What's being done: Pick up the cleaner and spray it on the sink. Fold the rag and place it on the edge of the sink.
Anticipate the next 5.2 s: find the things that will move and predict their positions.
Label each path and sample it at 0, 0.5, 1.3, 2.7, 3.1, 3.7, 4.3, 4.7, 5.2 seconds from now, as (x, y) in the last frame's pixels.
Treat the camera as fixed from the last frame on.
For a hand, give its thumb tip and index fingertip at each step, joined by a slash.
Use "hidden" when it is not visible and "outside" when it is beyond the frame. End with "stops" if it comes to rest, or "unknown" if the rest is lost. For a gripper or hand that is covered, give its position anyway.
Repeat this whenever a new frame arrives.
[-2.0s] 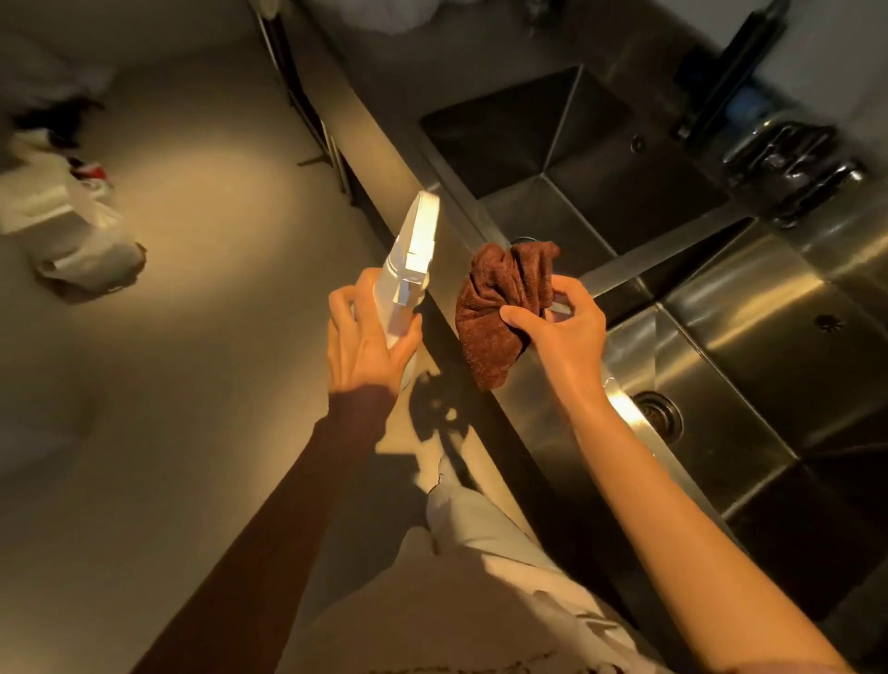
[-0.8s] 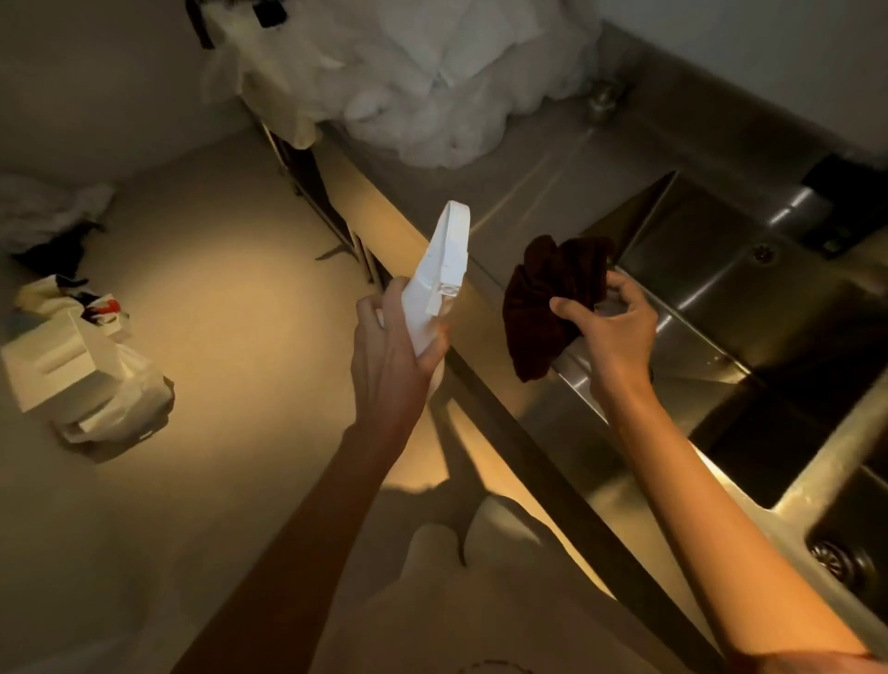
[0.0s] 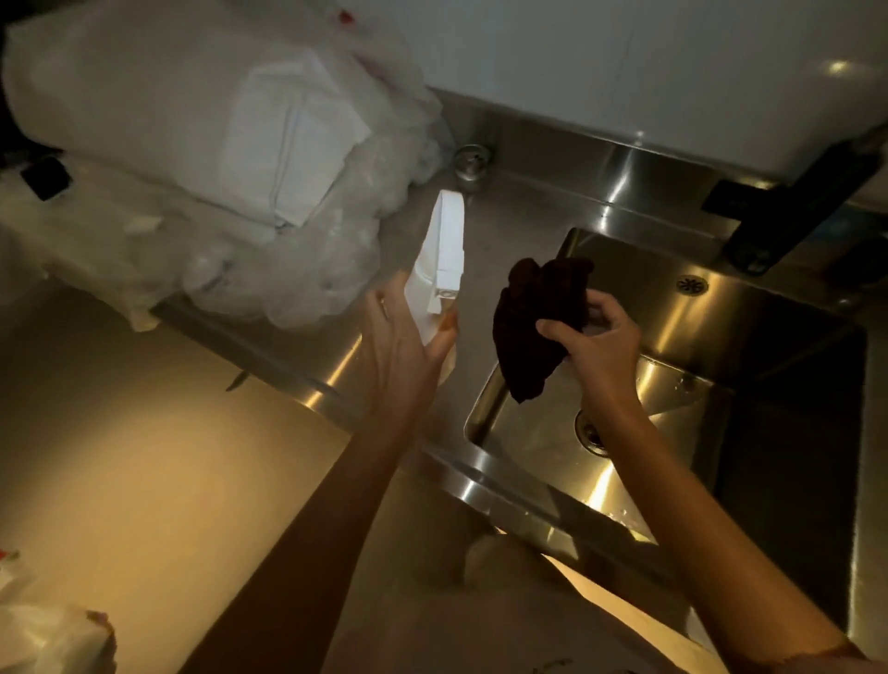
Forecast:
white spray bottle: (433, 289) (503, 198) (542, 142) (541, 142) (537, 150) stops
brown rag: (537, 321) (566, 269) (533, 280) (536, 288) (537, 289) (555, 319) (607, 424) (600, 391) (613, 374)
left hand: (458, 312)/(402, 279) (517, 225)/(486, 181) (567, 146)/(531, 135) (548, 184)/(515, 141) (540, 201)/(505, 140) (540, 291)/(579, 264) (609, 421)/(641, 372) (595, 362)/(623, 311) (589, 345)/(610, 297)
right hand: (540, 324)/(566, 293) (565, 272)/(600, 249) (534, 282)/(569, 273) (538, 288)/(575, 280) (539, 289)/(577, 278) (547, 327)/(588, 302) (593, 447)/(666, 417) (594, 458)/(693, 411) (662, 410)/(694, 381)

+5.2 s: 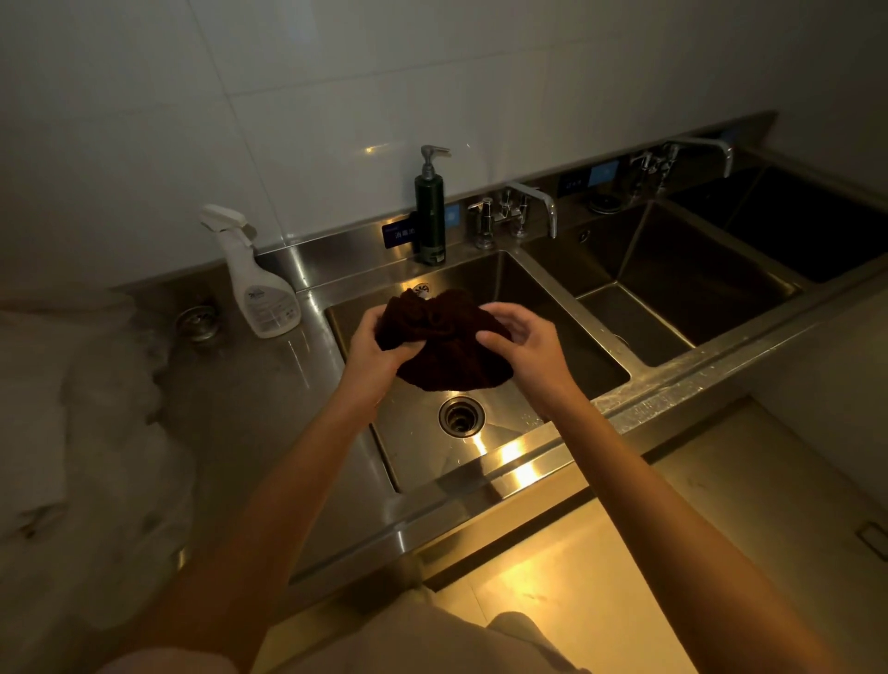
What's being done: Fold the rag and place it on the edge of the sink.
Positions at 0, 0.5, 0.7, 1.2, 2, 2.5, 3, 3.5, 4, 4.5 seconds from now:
brown rag: (445, 342) (479, 358) (489, 368) (462, 351) (446, 365) (425, 370) (394, 372) (410, 366) (417, 386) (409, 424)
left hand: (419, 340)/(404, 307) (463, 344)/(450, 290) (474, 343)/(461, 300) (454, 322)/(466, 275) (445, 340)/(449, 304) (440, 339)/(432, 314) (419, 319)/(416, 301) (403, 291)/(408, 305) (415, 340)/(417, 318) (398, 404)/(396, 390)
right hand: (482, 334)/(478, 309) (482, 316)/(466, 298) (502, 317)/(490, 294) (479, 340)/(488, 286) (450, 302)/(437, 285) (452, 311)/(436, 294) (441, 306)/(437, 294) (440, 289)/(430, 281) (448, 323)/(429, 308) (444, 380)/(428, 372)

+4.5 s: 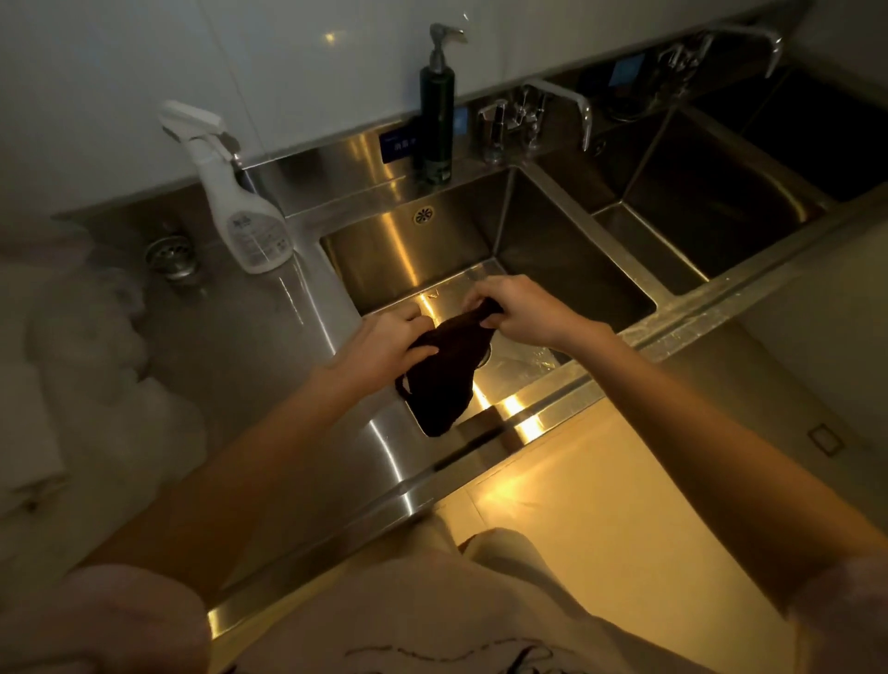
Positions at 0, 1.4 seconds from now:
brown rag: (445, 370) (513, 474)
left hand: (433, 349)/(428, 333) (502, 557)/(513, 534)
right hand: (483, 321)/(464, 313) (581, 516)/(564, 508)

